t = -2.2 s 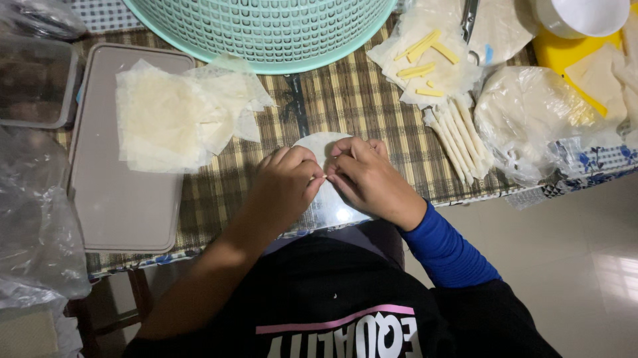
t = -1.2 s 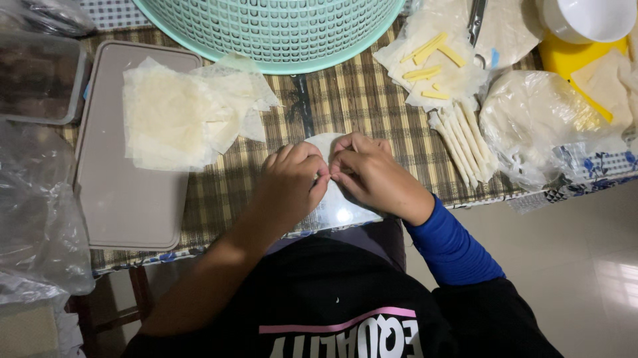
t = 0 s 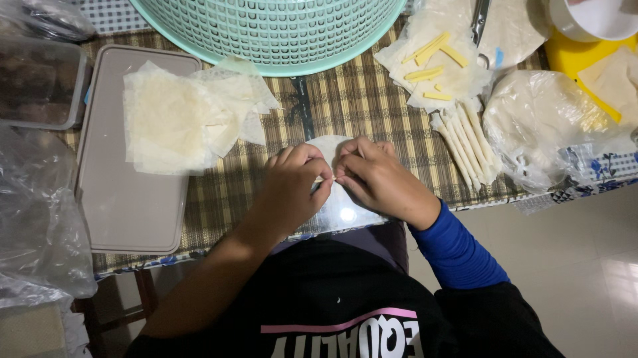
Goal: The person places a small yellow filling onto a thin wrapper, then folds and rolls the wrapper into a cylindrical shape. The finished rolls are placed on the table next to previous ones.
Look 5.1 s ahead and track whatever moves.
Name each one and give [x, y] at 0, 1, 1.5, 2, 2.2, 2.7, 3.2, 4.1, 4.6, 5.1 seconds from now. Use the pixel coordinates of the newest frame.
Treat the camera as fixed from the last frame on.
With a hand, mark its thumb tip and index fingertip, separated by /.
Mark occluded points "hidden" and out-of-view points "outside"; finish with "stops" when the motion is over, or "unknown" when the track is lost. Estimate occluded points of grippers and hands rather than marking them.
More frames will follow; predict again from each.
left hand: [330, 183]/[325, 180] [330, 177]/[320, 179] [331, 174]/[323, 176] [331, 174]/[323, 174] [333, 175]/[323, 175] [328, 176]/[322, 176] [327, 171]/[320, 170] [321, 189]/[328, 171] [325, 194]/[328, 173] [319, 193]/[324, 165]
right hand: [337, 183]/[342, 176] [339, 178]/[343, 170] [336, 174]/[338, 159] [347, 180]/[349, 173] [347, 180]/[349, 175] [346, 178]/[347, 172] [342, 178]/[339, 163] [342, 186]/[340, 174] [344, 186]/[342, 173] [345, 192]/[339, 165]

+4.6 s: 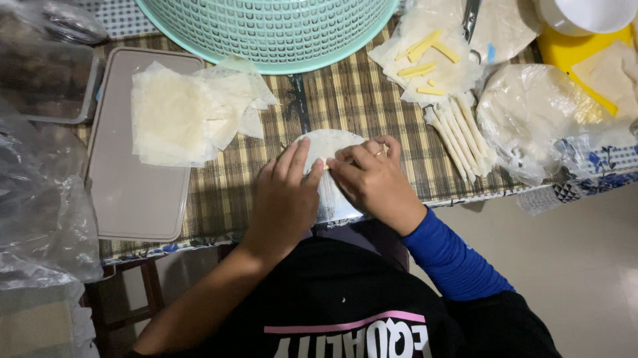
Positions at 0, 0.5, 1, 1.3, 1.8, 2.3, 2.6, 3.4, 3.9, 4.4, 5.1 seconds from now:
thin white spring roll wrapper: [327, 149] [326, 150] [329, 148] [322, 152] [321, 151] [322, 152] [319, 151] [312, 156] [312, 155] [317, 152] [322, 150]
left hand: [317, 182]/[319, 162] [312, 181]/[315, 154] [313, 184]/[313, 154] [327, 201]/[330, 170] [337, 206]/[338, 159] [342, 201]/[332, 159] [339, 200]/[329, 158] [349, 202]/[328, 174] [350, 196]/[330, 173] [344, 193]/[330, 159] [344, 192]/[331, 157]
right hand: [335, 174]/[332, 161] [337, 180]/[330, 154] [335, 193]/[327, 164] [338, 195]/[327, 168] [351, 178]/[338, 160] [589, 21]/outside outside/[582, 18] [321, 145]/[295, 144] [327, 145]/[303, 138] [352, 144]/[332, 139] [381, 170]/[360, 143]

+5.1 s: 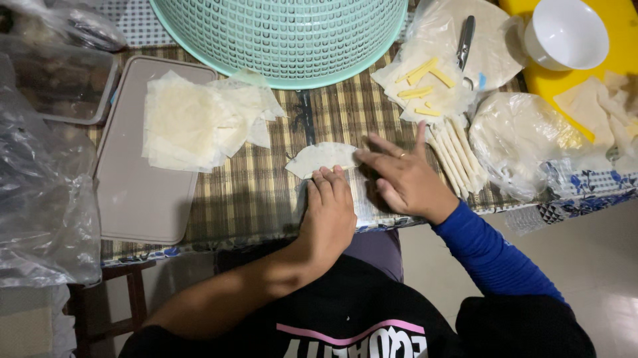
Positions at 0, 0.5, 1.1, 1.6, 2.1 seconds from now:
thin white spring roll wrapper: [324, 159] [326, 159] [324, 159] [316, 162] [308, 157]
left hand: [343, 200]/[333, 166] [346, 202]/[333, 167] [347, 203]/[334, 166] [347, 203]/[330, 171] [349, 210]/[332, 184]
right hand: [379, 180]/[360, 154] [376, 178]/[359, 154] [358, 164]/[340, 145] [338, 159]/[316, 145] [314, 168]/[296, 166]

